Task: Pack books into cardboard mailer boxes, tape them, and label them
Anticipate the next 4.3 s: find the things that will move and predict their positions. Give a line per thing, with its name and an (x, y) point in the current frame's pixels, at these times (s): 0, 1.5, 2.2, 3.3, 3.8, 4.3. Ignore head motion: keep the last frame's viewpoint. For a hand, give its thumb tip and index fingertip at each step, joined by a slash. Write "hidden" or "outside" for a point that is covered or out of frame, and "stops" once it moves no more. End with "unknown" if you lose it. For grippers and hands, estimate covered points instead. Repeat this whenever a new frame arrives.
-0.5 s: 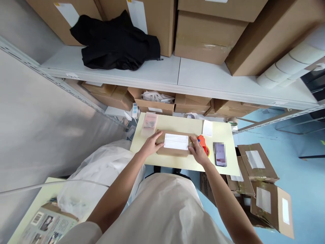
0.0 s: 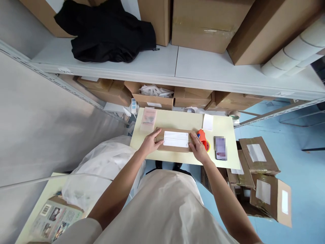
small cardboard mailer box: (175, 140) (176, 135) (176, 136) (169, 148) stops
blue and orange tape dispenser: (203, 140) (203, 140) (220, 135) (186, 136) (187, 139) (184, 142)
left hand: (163, 141)/(161, 129) (170, 145)/(170, 130) (171, 145)/(171, 131) (173, 129)/(173, 130) (155, 132)/(154, 133) (154, 141)/(154, 141)
right hand: (190, 144)/(191, 133) (200, 147)/(201, 143) (227, 138)/(223, 142) (192, 129)/(197, 136) (189, 132)/(197, 139) (188, 136)/(193, 141)

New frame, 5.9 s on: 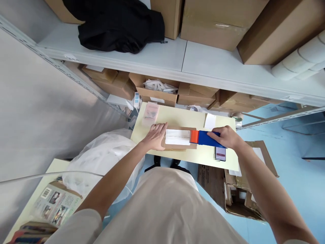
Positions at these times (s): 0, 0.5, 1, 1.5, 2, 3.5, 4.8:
small cardboard mailer box: (177, 139) (178, 134) (176, 132) (176, 134) (175, 135) (173, 136) (178, 139)
blue and orange tape dispenser: (206, 138) (206, 137) (212, 140) (200, 141) (200, 145) (204, 144) (204, 144)
left hand: (164, 148)/(168, 124) (165, 147)/(169, 124) (179, 147)/(188, 130) (181, 149)/(189, 137) (182, 150)/(188, 132) (157, 129)/(158, 126) (162, 139)/(161, 139)
right hand: (205, 134)/(211, 140) (208, 132)/(210, 138) (214, 135)/(216, 141) (199, 138)/(202, 141) (195, 140)/(196, 143) (194, 137)/(192, 132) (192, 150)/(197, 142)

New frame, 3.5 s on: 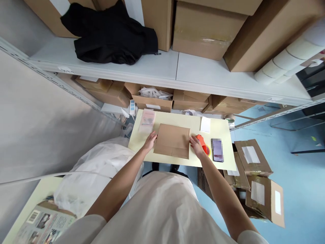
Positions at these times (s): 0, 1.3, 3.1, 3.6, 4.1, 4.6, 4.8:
small cardboard mailer box: (172, 141) (178, 144) (177, 134) (176, 136) (178, 133) (177, 133) (176, 137)
pink book in plastic wrap: (147, 121) (147, 121) hidden (178, 135) (176, 137) stops
left hand: (155, 135)/(156, 132) (161, 145)/(160, 145) unknown
right hand: (191, 140)/(189, 136) (191, 154)/(195, 146) (183, 147)/(196, 134) (184, 149)/(195, 134) (197, 139)/(206, 132) (191, 148)/(189, 139) (190, 146)/(189, 140)

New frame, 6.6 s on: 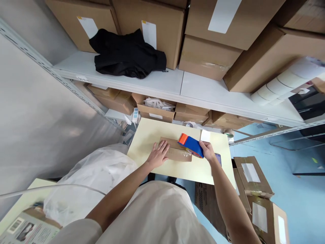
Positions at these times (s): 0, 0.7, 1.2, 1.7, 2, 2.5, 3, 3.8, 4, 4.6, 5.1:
blue and orange tape dispenser: (191, 146) (189, 148) (190, 149) (189, 148) (191, 148) (201, 147) (196, 148) (186, 147) (186, 147) (191, 148) (199, 151)
left hand: (168, 158)/(170, 146) (177, 144)/(178, 145) (177, 147)/(176, 148) (177, 140)/(177, 144) (178, 143)/(175, 146) (164, 138)/(165, 141) (161, 138)/(162, 138) (155, 146)/(153, 150) (152, 146)/(153, 149) (169, 160)/(163, 140) (168, 149)/(167, 138)
right hand: (201, 142)/(203, 150) (195, 143)/(199, 151) (195, 144)/(200, 152) (195, 143)/(201, 150) (197, 143)/(202, 151) (206, 143)/(211, 150) (201, 142)/(205, 151) (190, 142)/(197, 148) (190, 142)/(197, 148) (195, 144)/(202, 150) (202, 147)/(204, 153)

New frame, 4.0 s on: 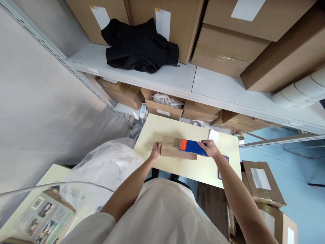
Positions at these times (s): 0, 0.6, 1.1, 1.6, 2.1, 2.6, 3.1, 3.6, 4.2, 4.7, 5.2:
blue and orange tape dispenser: (194, 147) (199, 149) (206, 152) (212, 157) (201, 154) (207, 159) (208, 160) (208, 160) (208, 159) (206, 157) (207, 163)
left hand: (159, 143)/(159, 146) (175, 158)/(170, 138) (174, 147)/(174, 136) (190, 159)/(191, 143) (189, 155)/(192, 143) (162, 143)/(158, 135) (160, 142)/(162, 139) (169, 139)/(167, 137) (188, 143)/(188, 135) (193, 145)/(192, 140) (209, 149)/(205, 152)
right hand: (198, 142)/(205, 149) (204, 145)/(211, 151) (210, 148)/(212, 154) (211, 154)/(214, 161) (200, 152)/(205, 156) (203, 167)/(203, 161) (188, 157)/(191, 146) (193, 145)/(190, 146) (200, 163)/(204, 161) (208, 163)/(207, 165) (211, 169)/(207, 170)

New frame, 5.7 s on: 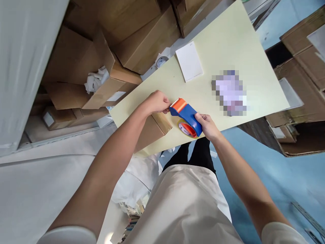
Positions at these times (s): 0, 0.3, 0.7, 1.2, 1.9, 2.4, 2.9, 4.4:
small cardboard mailer box: (150, 130) (150, 131) (146, 133) (143, 136) (141, 123) (141, 126) (144, 122) (140, 124)
blue and orange tape dispenser: (186, 118) (187, 138) (181, 140) (179, 143) (166, 103) (169, 109) hidden (172, 102)
left hand: (172, 107)/(168, 110) (167, 111)/(162, 110) (162, 120)/(159, 119) (156, 136)/(161, 126) (145, 105)/(143, 92) (152, 117)/(143, 96) (148, 109)/(130, 93) (151, 130)/(135, 108)
right hand: (196, 114)/(192, 123) (193, 129)/(187, 134) (185, 132)/(179, 137) (183, 133)/(177, 135) (168, 90)/(169, 93) (176, 118)/(169, 100) unknown

